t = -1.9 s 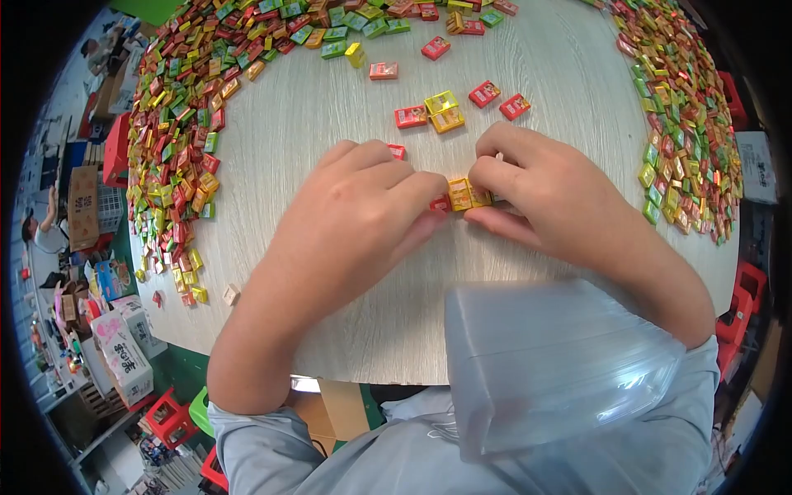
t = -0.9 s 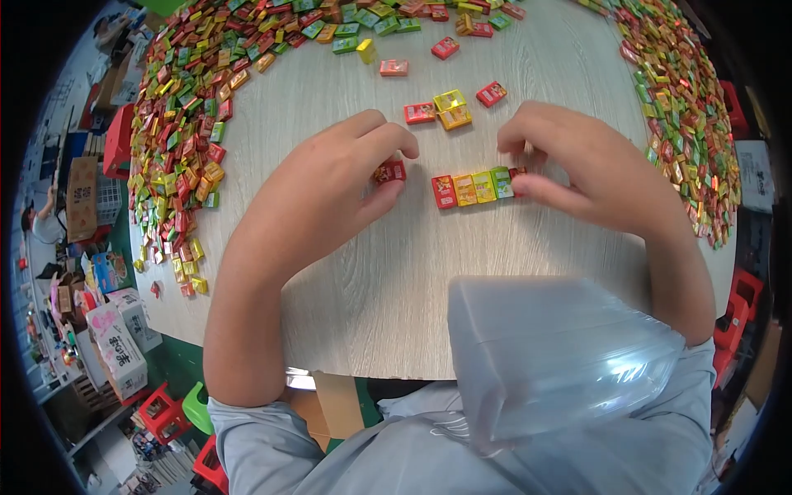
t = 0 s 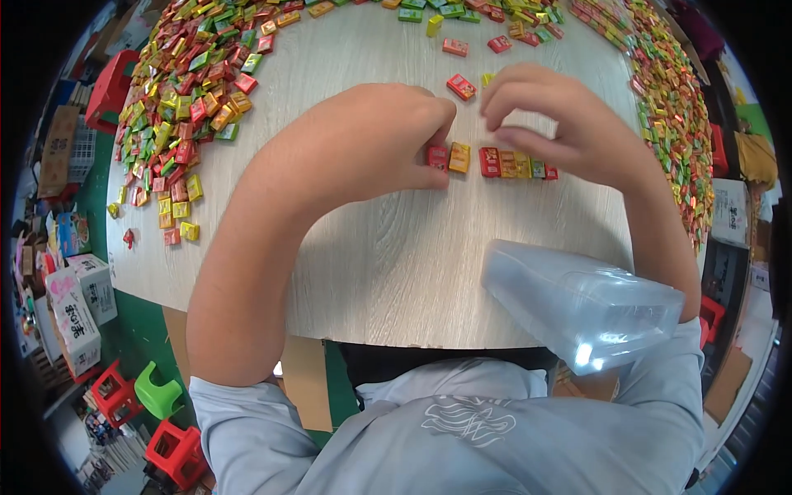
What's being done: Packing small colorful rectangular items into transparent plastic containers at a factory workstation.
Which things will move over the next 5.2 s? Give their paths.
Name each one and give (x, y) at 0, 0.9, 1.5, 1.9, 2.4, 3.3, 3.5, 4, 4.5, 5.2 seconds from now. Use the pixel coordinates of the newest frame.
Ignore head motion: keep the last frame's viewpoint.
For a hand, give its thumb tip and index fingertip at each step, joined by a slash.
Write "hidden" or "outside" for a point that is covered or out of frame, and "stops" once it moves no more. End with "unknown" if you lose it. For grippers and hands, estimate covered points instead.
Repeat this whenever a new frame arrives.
red candy packet: (438, 157) (442, 159) (481, 86) (516, 158) (551, 271) (555, 265) (557, 266) (557, 266) (562, 267) (591, 249)
orange candy packet: (459, 157) (463, 156) (510, 90) (623, 318) (586, 283) (590, 281) (593, 282) (593, 284) (594, 286) (626, 265)
red candy packet: (490, 162) (481, 157) (544, 98) (650, 318) (608, 294) (616, 293) (619, 293) (620, 299) (618, 300) (649, 274)
orange candy packet: (507, 163) (499, 161) (563, 105) (659, 317) (621, 296) (630, 293) (631, 295) (632, 299) (632, 301) (662, 275)
yellow candy packet: (522, 165) (515, 163) (577, 112) (672, 321) (636, 302) (645, 300) (648, 300) (650, 308) (650, 310) (682, 283)
green candy packet: (538, 168) (530, 165) (593, 122) (680, 322) (645, 303) (654, 305) (656, 303) (658, 309) (662, 306) hidden
red candy packet: (551, 171) (541, 170) (594, 130) (680, 323) (673, 318) (660, 310) (668, 299) (671, 317) (674, 322) hidden
clear plastic tray: (629, 332) (629, 332) (629, 332) (629, 332) (629, 332) (635, 307) (638, 308) (636, 312) (635, 311) (666, 281)
left hand: (430, 176)/(420, 143) (468, 170)/(477, 140) (514, 117)/(528, 76) (586, 297)/(646, 257) (532, 304)/(580, 270) (552, 293)/(580, 212) (557, 299)/(582, 217) (567, 307)/(584, 222) (567, 317)/(594, 233) (550, 324)/(584, 209)
right hand: (508, 140)/(504, 127) (516, 186)/(517, 150) (552, 138)/(559, 95) (637, 326)/(674, 282) (606, 327)/(645, 297) (625, 318)/(653, 270) (622, 314)/(654, 274) (627, 314)/(652, 269) (636, 309)/(652, 292) (679, 300)/(697, 295)

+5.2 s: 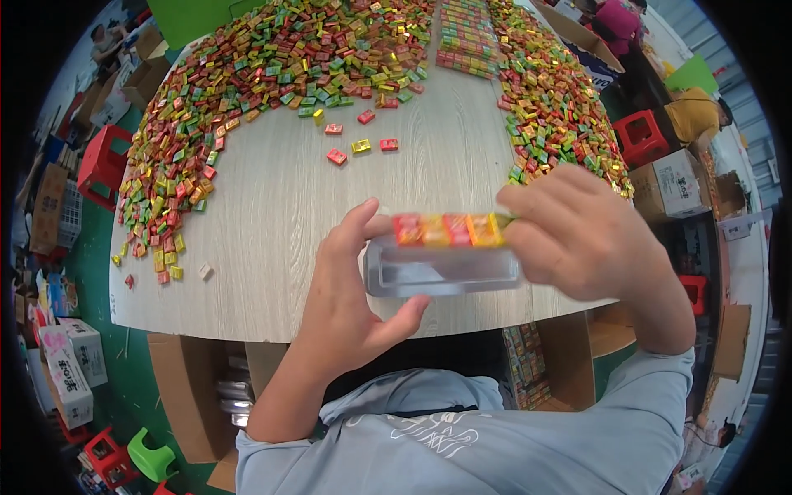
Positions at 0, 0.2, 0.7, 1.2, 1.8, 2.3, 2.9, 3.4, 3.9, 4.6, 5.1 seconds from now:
red candy packet: (407, 230) (467, 81) (451, 59) (450, 55) hidden hidden hidden hidden hidden hidden hidden
orange candy packet: (433, 230) (486, 89) hidden hidden hidden hidden hidden hidden hidden hidden hidden
red candy packet: (458, 230) (505, 96) hidden hidden hidden hidden hidden hidden hidden hidden hidden
orange candy packet: (483, 230) (520, 103) hidden hidden hidden hidden hidden hidden hidden hidden hidden
clear plastic tray: (476, 230) (508, 98) (473, 64) (469, 60) stops
pink candy packet: (333, 129) (333, 129) (333, 129) (333, 129) (333, 129) (333, 129) hidden hidden (341, 153) (334, 161) (335, 163)
yellow candy packet: (361, 146) (361, 146) (361, 146) (361, 146) (361, 146) (361, 146) (352, 143) (357, 142) (355, 146) (344, 157) (346, 160)
red candy packet: (389, 145) (389, 145) (389, 145) (389, 145) (389, 145) (392, 142) (365, 143) (371, 146) (367, 145) (354, 156) (357, 157)
left hand: (414, 299)/(376, 203) (390, 309)/(335, 212) (293, 299)/(278, 271) (293, 300)/(280, 273) (291, 299)/(279, 272) (346, 178)/(336, 149) (329, 151)/(335, 127) (337, 166)/(343, 149) (344, 170)/(338, 140) (343, 178)/(336, 155) (336, 145)/(324, 116)
right hand: (528, 248)/(532, 233) (537, 118)/(544, 109) (493, 71)/(491, 65) (482, 73)/(481, 59) (476, 71)/(481, 52) (390, 157)/(392, 142) (365, 155)/(365, 140) (365, 160)/(371, 141) (365, 161)/(357, 137) (362, 171)/(350, 145) (364, 111)/(355, 95)

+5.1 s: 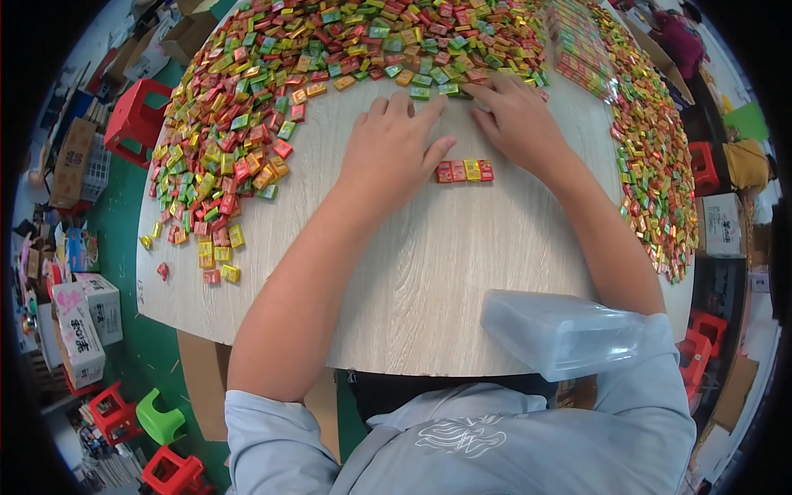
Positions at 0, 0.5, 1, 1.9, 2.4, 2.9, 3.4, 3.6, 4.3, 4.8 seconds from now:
red candy packet: (444, 172) (444, 172) (444, 172) (436, 171) (427, 169) (419, 167) (418, 167) (421, 165) (421, 167) (432, 171)
yellow candy packet: (438, 106) (437, 110) (389, 146) (418, 172) (407, 168) (399, 166) (397, 166) (400, 165) (404, 168) (417, 177)
green candy packet: hidden (509, 158) (495, 167) (484, 172) (489, 171) (492, 171) (492, 171) (492, 171) (492, 171) (484, 176)
orange candy packet: hidden hidden hidden hidden hidden hidden hidden hidden (517, 129) (499, 175)
left hand: (445, 142)/(433, 103) (441, 142)/(423, 113) (399, 151)/(388, 138) (417, 190)/(429, 152) (412, 184)/(419, 157) (401, 182)/(409, 155) (400, 183)/(407, 156) (401, 181)/(408, 155) (409, 183)/(417, 158) (432, 189)/(434, 164)
right hand: (476, 106)/(467, 84) (516, 157)/(519, 149) (504, 168)/(496, 150) (495, 170)/(483, 155) (497, 169)/(484, 152) (519, 143)/(502, 121) (519, 144)/(507, 97) (519, 148)/(498, 119) (532, 139)/(524, 126) (496, 182)/(499, 169)

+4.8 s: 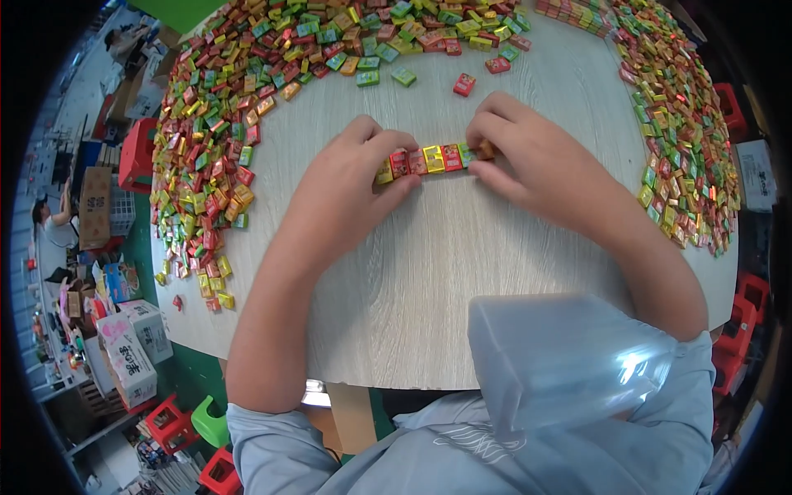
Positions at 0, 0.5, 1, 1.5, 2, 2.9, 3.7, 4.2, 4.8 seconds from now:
clear plastic tray: (592, 390) (592, 390) (592, 390) (592, 390) (592, 390) (596, 354) (622, 355) (611, 12) (567, 9)
red candy packet: (398, 163) hidden hidden hidden hidden (532, 307) (557, 300) hidden hidden
pink candy packet: (416, 161) hidden hidden hidden hidden (567, 328) (601, 337) hidden hidden
yellow candy packet: (433, 158) (412, 149) (461, 198) (551, 309) (555, 324) (589, 330) (622, 333) hidden hidden
red candy packet: (452, 156) hidden hidden hidden (578, 326) hidden hidden hidden hidden
yellow candy packet: (384, 173) hidden hidden hidden hidden (516, 331) (540, 327) hidden hidden
green candy packet: (467, 155) hidden hidden hidden hidden (634, 323) hidden hidden hidden
orange candy packet: (485, 151) hidden hidden hidden hidden (645, 321) hidden hidden hidden
red candy packet: (464, 84) (464, 84) (464, 84) (464, 84) (464, 84) (464, 84) (464, 84) (464, 84) (445, 125)
left hand: (409, 181)/(406, 152) (405, 160)/(399, 135) (427, 109)/(413, 52) (499, 306)/(531, 288) (506, 329)/(509, 302) (511, 348)/(544, 331) (523, 338)/(564, 297) (466, 140)/(437, 80) (448, 144)/(451, 107)
right hand: (483, 160)/(484, 143) (435, 157)/(442, 147) (457, 125)/(461, 87) (573, 348)/(584, 321) (578, 358)/(596, 331) (593, 360)/(612, 332) (631, 343)/(639, 325) (636, 29)/(626, 3) (592, 17)/outside

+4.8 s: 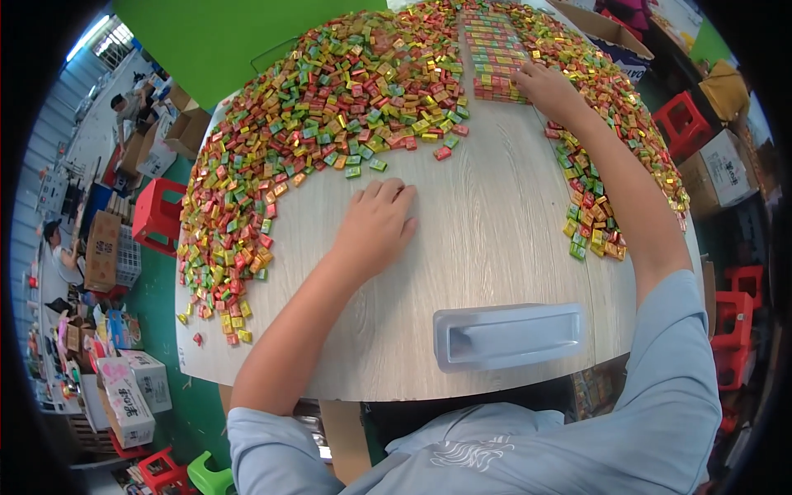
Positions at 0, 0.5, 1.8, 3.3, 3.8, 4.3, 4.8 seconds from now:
red candy packet: (406, 205) (397, 229) (398, 228) (411, 238) (411, 237) hidden hidden
pink candy packet: hidden hidden (475, 184) (423, 228) (419, 231) hidden hidden
green candy packet: (450, 140) (450, 140) (455, 178) (453, 180) (428, 224) (426, 220) (401, 225)
left hand: (410, 219)/(410, 191) (395, 228)/(396, 212) (390, 233)/(394, 216) (411, 248)/(411, 222) (412, 244)/(412, 219) (421, 247)/(429, 227) (394, 234)/(397, 220)
right hand: (524, 88)/(512, 75) (475, 139)/(464, 127) (473, 195)/(470, 173) (468, 185)/(467, 175) (448, 173)/(442, 162) (444, 150)/(436, 134) (431, 209)/(413, 188)

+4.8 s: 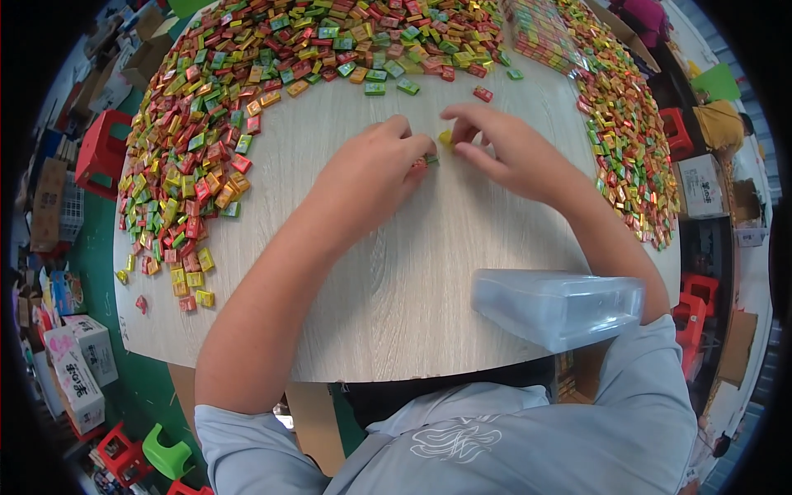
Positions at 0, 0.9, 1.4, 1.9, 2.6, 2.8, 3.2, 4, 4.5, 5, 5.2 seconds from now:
green candy packet: (431, 160) (429, 152) (428, 154) (433, 155) (433, 155) (433, 155) (433, 155) (433, 155) (432, 156) (432, 154) (447, 145)
yellow candy packet: (447, 140) (442, 148) (441, 152) (447, 153) (447, 153) (447, 153) (447, 153) (447, 153) (446, 155) (445, 154) (464, 145)
red candy packet: (483, 94) (457, 156) (455, 153) (460, 153) (460, 153) (460, 153) (460, 153) (460, 153) (459, 153) (456, 153) (477, 144)
left hand: (416, 170)/(423, 154) (414, 168)/(421, 143) (414, 174)/(417, 145) (416, 171)/(413, 145) (418, 171)/(413, 147) (418, 171)/(414, 146) (420, 171)/(414, 144) (419, 171)/(414, 144) (418, 173)/(415, 147) (423, 169)/(427, 142) (439, 165)/(440, 135)
right hand: (464, 148)/(445, 120) (463, 163)/(454, 146) (452, 169)/(443, 140) (464, 149)/(460, 122) (412, 54)/(421, 50) (411, 61)/(416, 54) (473, 128)/(475, 125) (492, 137)/(487, 128) (469, 165)/(463, 140) (459, 163)/(454, 142) (473, 159)/(469, 132)

